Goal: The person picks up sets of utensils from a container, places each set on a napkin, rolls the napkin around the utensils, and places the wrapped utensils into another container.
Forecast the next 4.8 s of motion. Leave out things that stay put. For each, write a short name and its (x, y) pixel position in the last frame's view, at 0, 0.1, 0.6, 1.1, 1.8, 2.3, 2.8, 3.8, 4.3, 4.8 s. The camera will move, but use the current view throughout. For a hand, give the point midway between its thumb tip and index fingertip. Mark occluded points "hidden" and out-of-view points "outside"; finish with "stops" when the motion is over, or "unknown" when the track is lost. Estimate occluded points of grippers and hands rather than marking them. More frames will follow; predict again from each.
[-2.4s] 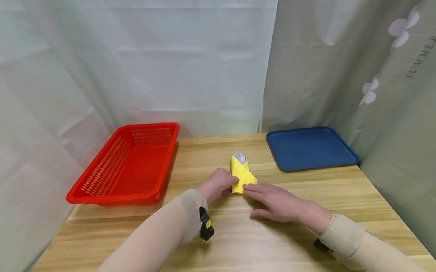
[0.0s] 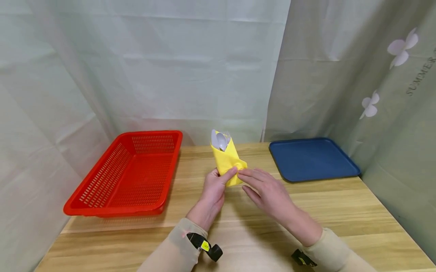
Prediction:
right hand: (233, 183) (233, 181) (234, 173) (233, 171) (238, 172) (239, 171) (241, 169) (242, 166) (232, 170) (232, 170)

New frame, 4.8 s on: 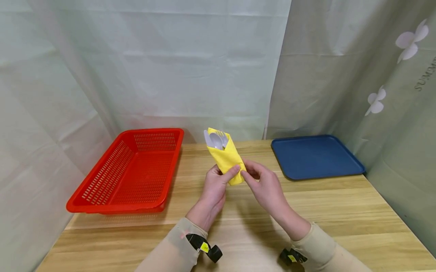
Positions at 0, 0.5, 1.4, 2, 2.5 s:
utensils wrapped in yellow napkin: (225, 156) (225, 156) (223, 153) (205, 150) (186, 150)
left hand: (230, 163) (230, 163) (224, 163) (205, 162) (185, 162)
right hand: (233, 168) (232, 171) (233, 170) (225, 171) (204, 179)

